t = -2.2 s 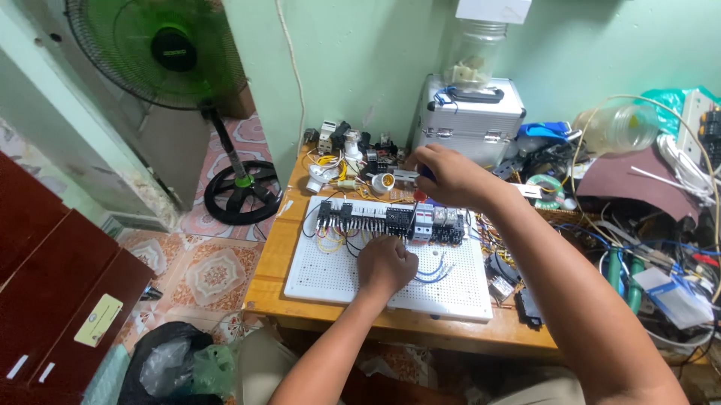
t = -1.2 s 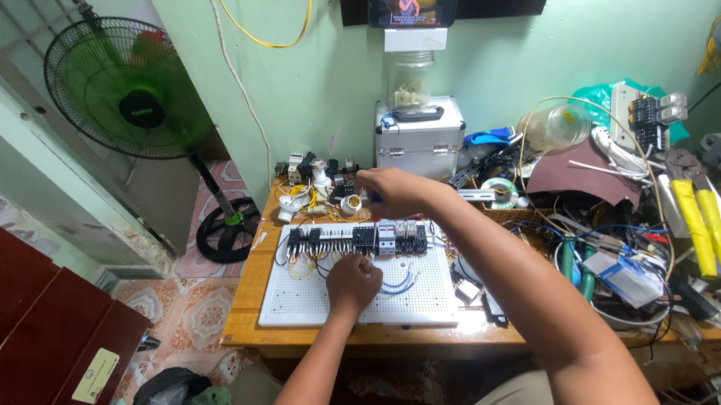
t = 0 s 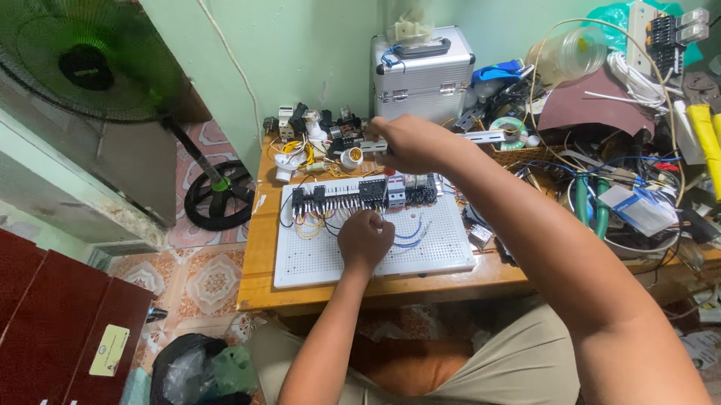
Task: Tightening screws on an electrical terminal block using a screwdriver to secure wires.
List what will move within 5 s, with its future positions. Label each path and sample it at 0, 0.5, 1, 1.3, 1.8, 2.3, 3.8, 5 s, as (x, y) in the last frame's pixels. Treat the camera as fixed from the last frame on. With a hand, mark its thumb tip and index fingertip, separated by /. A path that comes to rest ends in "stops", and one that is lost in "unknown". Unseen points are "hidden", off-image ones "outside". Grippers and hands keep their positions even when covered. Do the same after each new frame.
orange and blue screwdriver: (390, 166) (392, 162) (387, 162) (386, 165) (553, 225) (633, 331) (371, 156) (373, 164)
short blue wire: (408, 236) (408, 235) (408, 235) (408, 235) (412, 235) (455, 194) hidden hidden
left hand: (385, 228)/(382, 231) (385, 228)/(383, 231) (384, 228)/(382, 232) (385, 227)/(383, 231) (395, 221)/(392, 223) (479, 200)/(477, 210) (396, 225)/(384, 242) (378, 234)/(378, 221)
right hand: (377, 158)/(375, 141) (384, 171)/(374, 147) (384, 162)/(385, 151) (380, 155)/(384, 145) (575, 222)/(567, 218) (668, 337)/(662, 335) (372, 126)/(357, 130) (376, 162)/(362, 147)

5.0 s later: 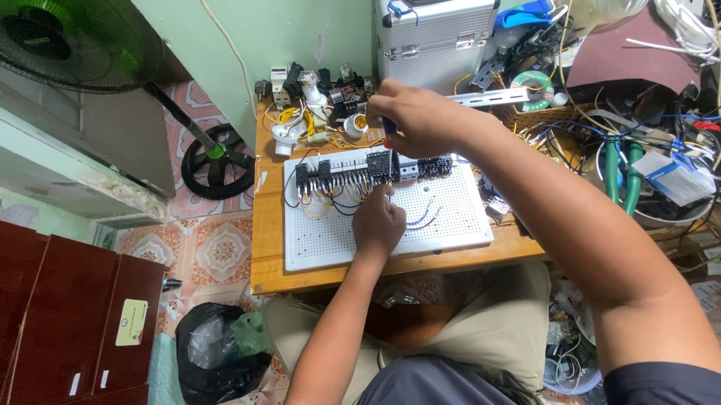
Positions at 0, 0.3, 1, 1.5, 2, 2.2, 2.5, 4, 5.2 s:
orange and blue screwdriver: (390, 141) (391, 143) (395, 145) (408, 143) (389, 147) (387, 146) (395, 143) (391, 134) (390, 145)
left hand: (393, 211)/(392, 195) (396, 216)/(398, 200) (475, 184)/(480, 174) (476, 182)/(466, 171) (406, 157)/(386, 141) (392, 154)/(393, 150) (399, 155)/(395, 149) (390, 193)/(383, 191) (386, 189)/(382, 192)
right hand: (394, 138)/(377, 122) (383, 137)/(378, 111) (378, 136)/(374, 110) (403, 153)/(386, 122) (357, 133)/(400, 133) (372, 144)/(380, 118) (382, 130)/(403, 120) (389, 141)/(379, 123) (384, 147)/(372, 141)

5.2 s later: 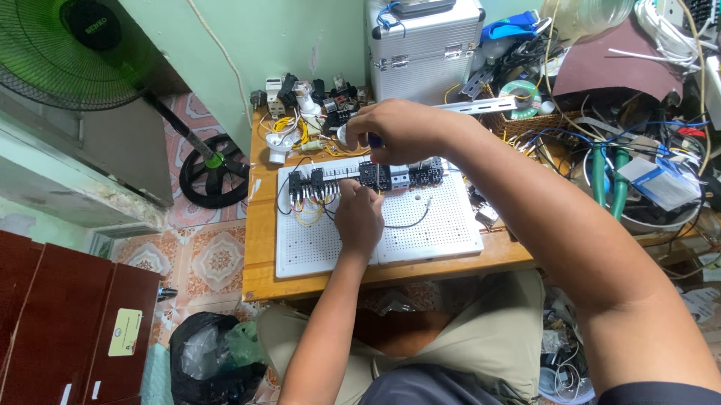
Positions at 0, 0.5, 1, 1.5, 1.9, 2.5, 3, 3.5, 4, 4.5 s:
orange and blue screwdriver: (376, 152) (376, 144) (377, 149) (376, 149) (374, 148) (368, 139) (359, 141) (355, 144) stops
short black wire: (400, 226) (400, 226) (400, 226) (383, 250) (374, 252) (375, 256) (373, 254) (372, 255) (379, 253) (383, 251)
left hand: (376, 196)/(372, 199) (371, 210)/(369, 215) (379, 216)/(378, 215) (353, 205)/(362, 212) (353, 204)/(359, 210) (358, 210)/(357, 197) (357, 208)/(357, 203) (357, 209)/(355, 200) stops
right hand: (370, 153)/(358, 148) (366, 148)/(364, 130) (365, 142)/(363, 131) (354, 144)/(368, 134) (363, 138)/(371, 132) (364, 134)/(354, 116) (358, 136)/(344, 121) (338, 121)/(353, 120) (343, 139)/(339, 130) (347, 133)/(339, 119)

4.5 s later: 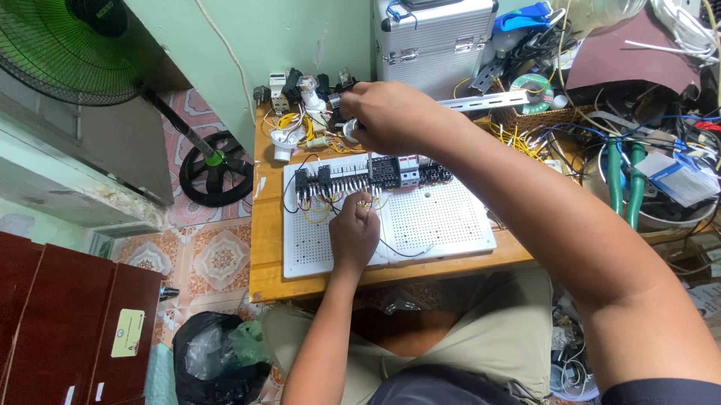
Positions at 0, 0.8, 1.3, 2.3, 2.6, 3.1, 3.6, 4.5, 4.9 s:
orange and blue screwdriver: (367, 144) (363, 146) (365, 153) (356, 132) (356, 127) (358, 131) (364, 131) (365, 137) (375, 140)
short black wire: (394, 251) (447, 243) hidden hidden hidden hidden hidden hidden hidden
left hand: (370, 212)/(370, 201) (443, 198)/(444, 186) (458, 173)/(460, 168) (364, 142)/(371, 138) (371, 142)/(366, 137) (365, 140)/(349, 116) (371, 131)/(343, 92) (374, 136)/(350, 98) (382, 140)/(367, 100)
right hand: (360, 130)/(352, 115) (354, 146)/(344, 115) (376, 151)/(340, 130) (349, 132)/(340, 111) (352, 130)/(350, 110) (353, 143)/(353, 101) (405, 217)/(406, 195) (411, 215)/(408, 204) (412, 213)/(409, 206)

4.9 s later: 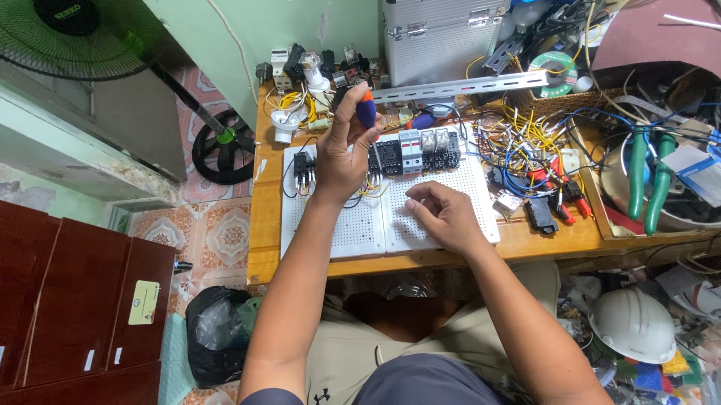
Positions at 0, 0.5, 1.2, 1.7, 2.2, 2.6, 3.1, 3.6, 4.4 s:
left hand: (378, 126)/(361, 82) (367, 124)/(354, 83) (373, 118)/(360, 100) (371, 117)/(367, 97) (387, 115)/(364, 92) (377, 114)/(384, 88) (357, 108)/(363, 86) (374, 120)/(356, 96) (386, 132)/(381, 124)
right hand: (411, 203)/(409, 194) (399, 202)/(399, 195) (378, 178)/(387, 182) (383, 179)/(387, 186) (378, 188)/(383, 197) (388, 173)/(387, 184) (378, 153)/(369, 149) (369, 152)/(363, 128) (362, 114)/(366, 87)

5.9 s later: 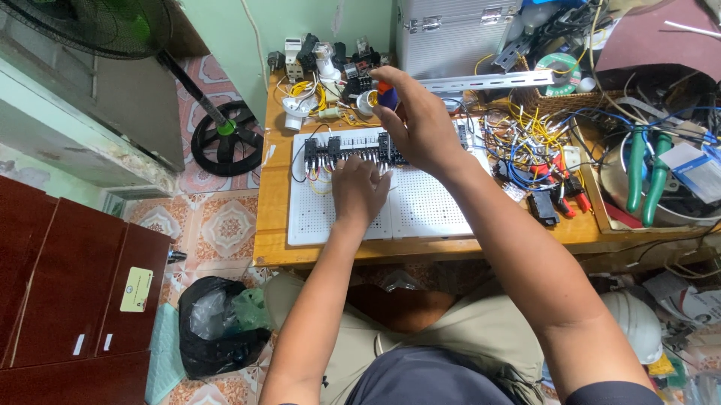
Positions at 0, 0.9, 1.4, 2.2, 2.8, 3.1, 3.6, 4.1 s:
left hand: (390, 172)/(375, 186) (386, 176)/(381, 175) (384, 174)/(382, 179) (387, 179)/(379, 183) (381, 181)/(376, 187) (380, 173)/(375, 170) (387, 174)/(379, 175) (383, 174)/(378, 183)
right hand: (377, 107)/(375, 77) (379, 109)/(378, 76) (373, 101)/(387, 88) (382, 118)/(368, 107) (375, 114)/(369, 97) (359, 112)/(374, 70) (375, 106)/(378, 82) (392, 114)/(368, 92)

